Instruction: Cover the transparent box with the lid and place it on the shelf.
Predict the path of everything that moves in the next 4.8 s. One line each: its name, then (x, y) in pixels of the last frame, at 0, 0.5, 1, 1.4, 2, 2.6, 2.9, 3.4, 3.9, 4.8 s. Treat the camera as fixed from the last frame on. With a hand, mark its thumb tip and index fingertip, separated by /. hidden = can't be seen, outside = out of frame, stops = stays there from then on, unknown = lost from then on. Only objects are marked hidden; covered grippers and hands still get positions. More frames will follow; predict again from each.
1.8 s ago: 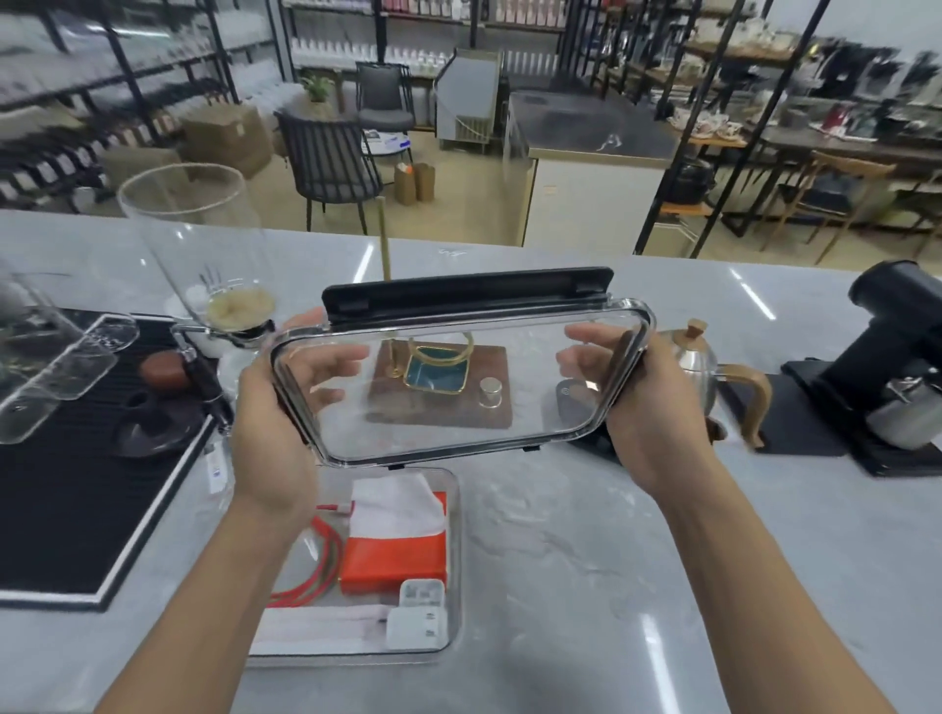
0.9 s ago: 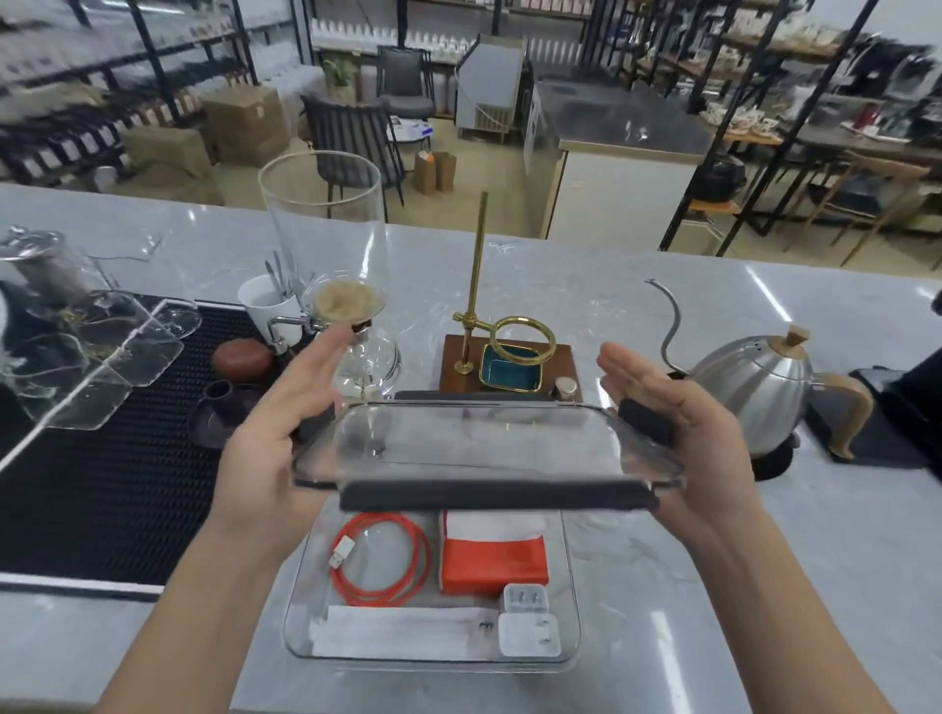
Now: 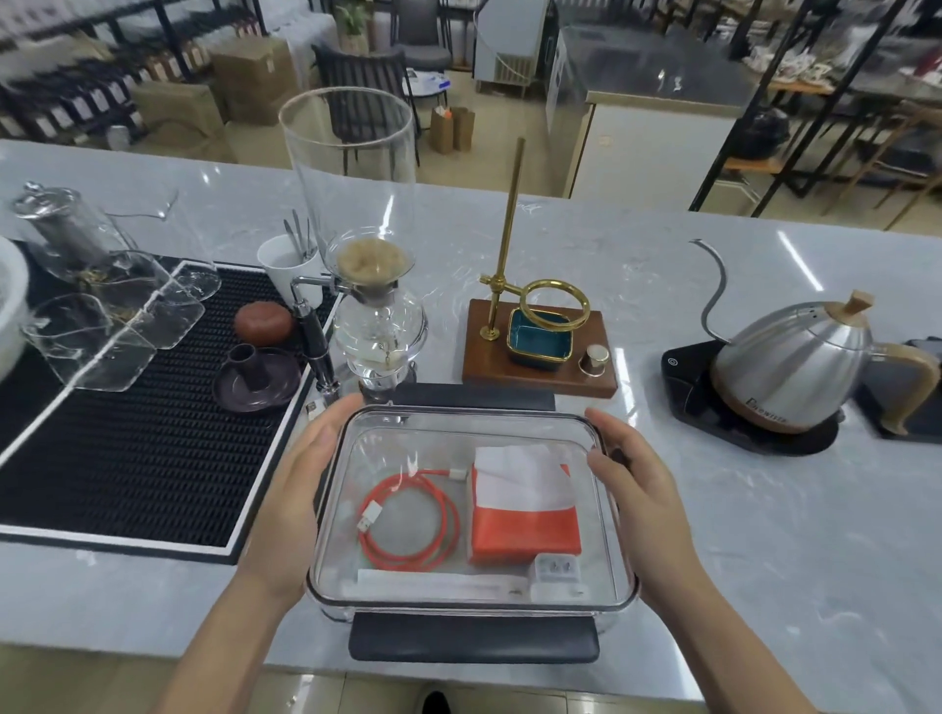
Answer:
clear lid with black latches: (473, 511) (471, 521) (471, 522) (473, 526) (475, 527) (552, 489) stops
transparent box with red cable, tissues and chargers inside: (465, 527) (465, 527) (465, 527) (465, 527) (476, 538) (549, 499) stops
left hand: (331, 432)/(366, 398) (337, 449)/(368, 414) (342, 451)/(364, 415) (341, 454)/(368, 421) (353, 461)/(367, 423) (436, 419)/(440, 389) (431, 425)/(438, 390) (398, 414)/(421, 384) (402, 414)/(435, 393) (575, 577)/(573, 461)
right hand: (589, 453)/(585, 409) (575, 475)/(580, 425) (573, 481)/(581, 429) (574, 481)/(582, 433) (594, 478)/(592, 436) (660, 450)/(656, 417) (669, 451)/(666, 421) (729, 458)/(726, 427) (708, 438)/(667, 419) (592, 420)/(588, 387)

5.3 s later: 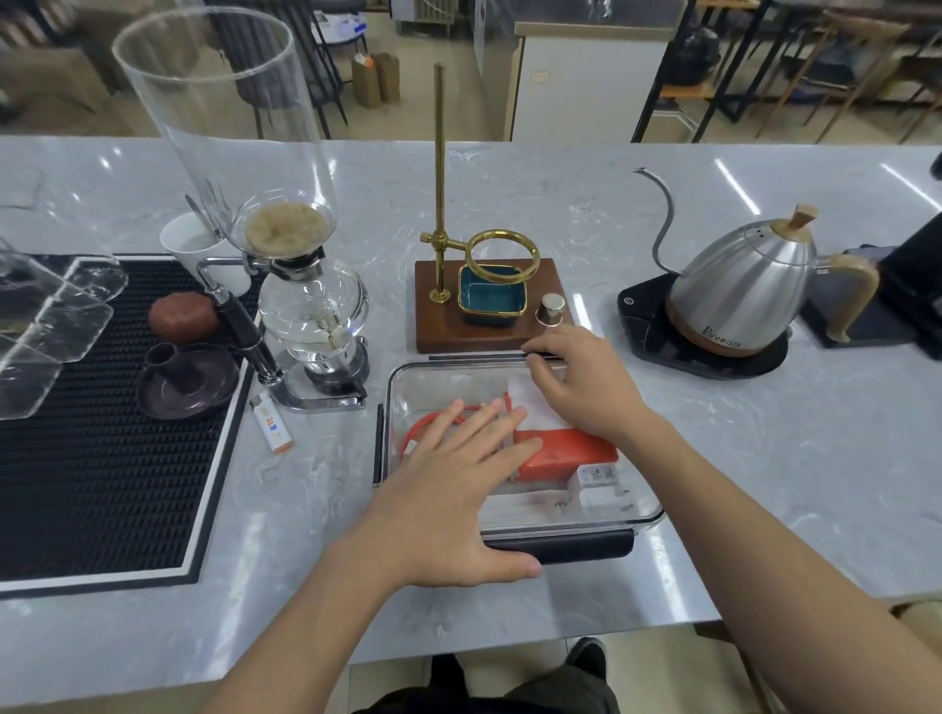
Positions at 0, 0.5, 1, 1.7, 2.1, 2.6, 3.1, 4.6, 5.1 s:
clear lid with black latches: (518, 448) (519, 447) (520, 448) (521, 447) (521, 447) (519, 447) (524, 444) outside hidden
transparent box with red cable, tissues and chargers inside: (518, 458) (518, 458) (518, 458) (518, 458) (518, 458) (518, 457) (521, 454) outside hidden
left hand: (547, 566)/(541, 435) (540, 558)/(543, 435) (530, 551)/(541, 436) (431, 393)/(447, 380) (360, 394)/(388, 368) (371, 414)/(397, 380) (366, 430)/(386, 399) unknown
right hand: (532, 355)/(522, 351) (529, 352)/(520, 354) (528, 351)/(518, 356) (583, 332)/(566, 326) (678, 365)/(650, 346) (655, 402)/(613, 383) (644, 385)/(603, 371) outside outside

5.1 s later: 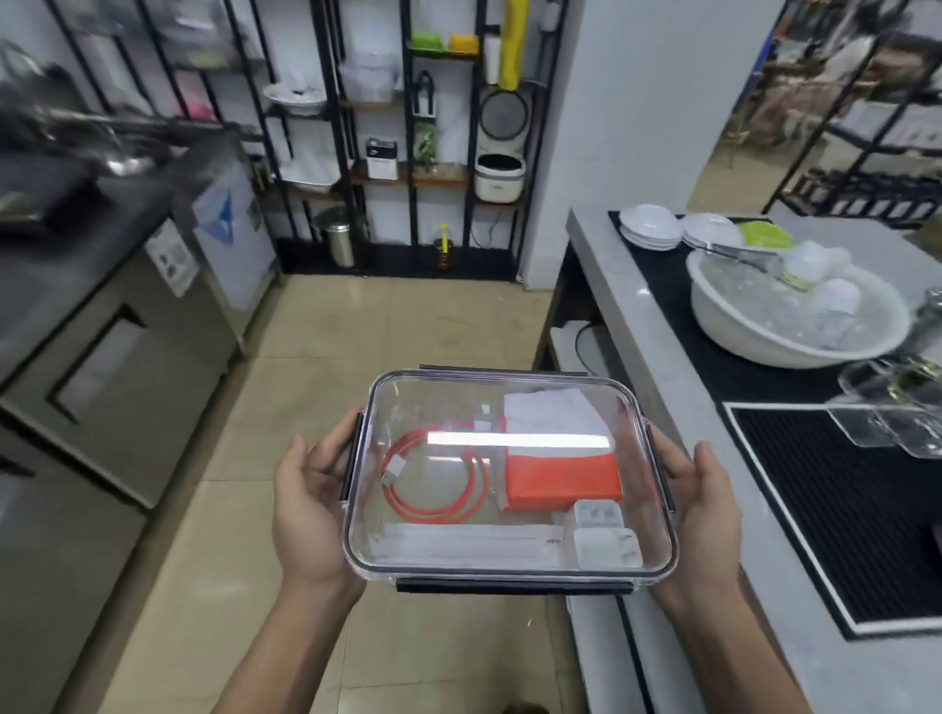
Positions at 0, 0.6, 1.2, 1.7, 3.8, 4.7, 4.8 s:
clear lid with black latches: (509, 476) (473, 284) (425, 203) (369, 135) (361, 38) (364, 30) (364, 30)
transparent box with red cable, tissues and chargers inside: (508, 483) (472, 291) (425, 209) (370, 140) (361, 42) (364, 34) (364, 34)
left hand: (305, 437)/(370, 415) (330, 263)/(371, 254) (317, 184)/(347, 180) (277, 119)/(303, 116) (317, 37)/(320, 39) (352, 49)/(333, 30) (352, 48)/(332, 30)
right hand: (695, 446)/(630, 427) (591, 268)/(554, 261) (516, 197)/(491, 191) (446, 132)/(429, 126) (396, 51)/(398, 46) (375, 52)/(398, 36) (374, 51)/(398, 36)

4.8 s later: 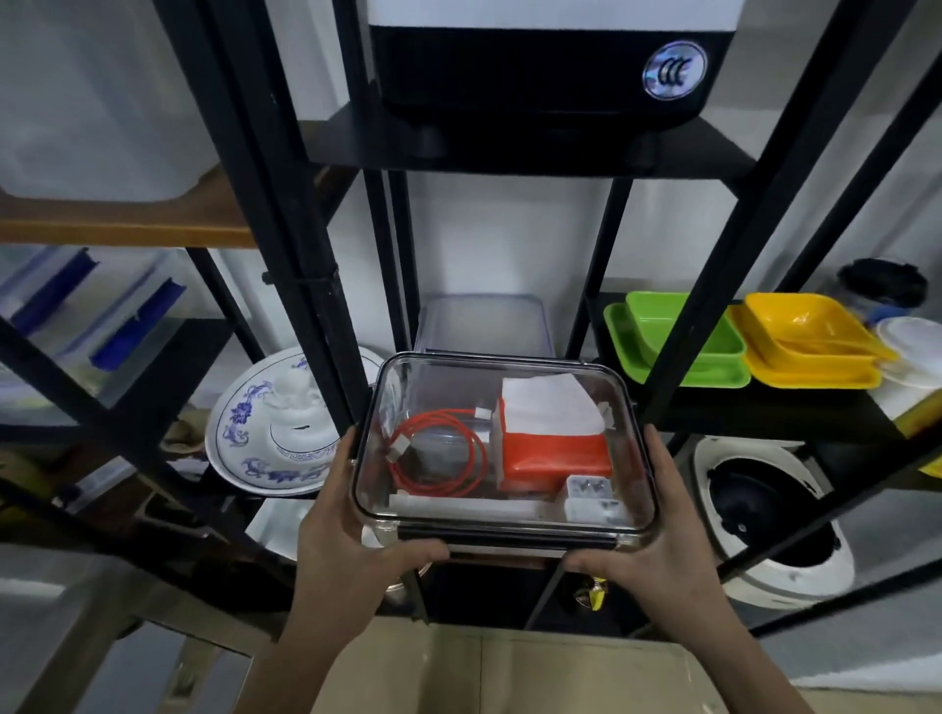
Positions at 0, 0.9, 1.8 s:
clear lid with black latches: (503, 446) (494, 400) (494, 331)
transparent box with red cable, tissues and chargers inside: (503, 456) (493, 412) (493, 346)
left hand: (453, 562)/(374, 426) (425, 479)/(394, 449) (414, 425)/(445, 383)
right hand: (557, 585)/(631, 426) (544, 482)/(570, 436) (541, 396)/(538, 376)

